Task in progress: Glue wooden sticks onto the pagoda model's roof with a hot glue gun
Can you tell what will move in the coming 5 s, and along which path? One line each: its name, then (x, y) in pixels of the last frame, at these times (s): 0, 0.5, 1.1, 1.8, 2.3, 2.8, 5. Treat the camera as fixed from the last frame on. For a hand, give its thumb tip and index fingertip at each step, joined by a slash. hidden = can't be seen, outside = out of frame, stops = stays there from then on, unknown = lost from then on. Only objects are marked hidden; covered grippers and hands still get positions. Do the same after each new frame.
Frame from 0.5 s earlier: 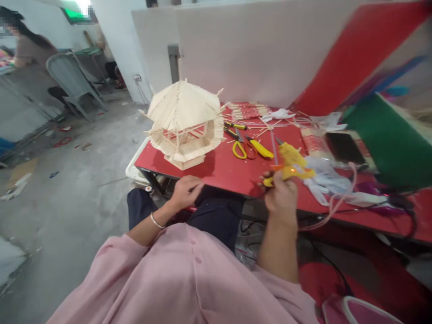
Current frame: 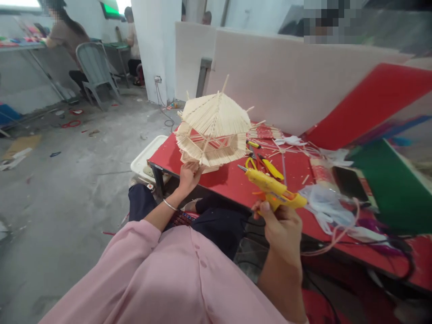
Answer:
yellow hot glue gun: (273, 189) (248, 194) (224, 184) (236, 187) (211, 174) (223, 197) (265, 192)
wooden stick pagoda model: (214, 131) (231, 135) (231, 134) (231, 136) (231, 134) (228, 135) (217, 111)
left hand: (204, 166)/(203, 170) (230, 172)/(231, 172) (205, 168)/(207, 169) (200, 161)/(200, 162) (203, 162)/(204, 160) (206, 166)/(206, 162) (192, 136)/(193, 135)
right hand: (261, 204)/(261, 206) (248, 206)/(249, 197) (227, 196)/(228, 183) (233, 196)/(237, 187) (214, 183)/(216, 171) (225, 205)/(226, 196) (206, 155)/(209, 142)

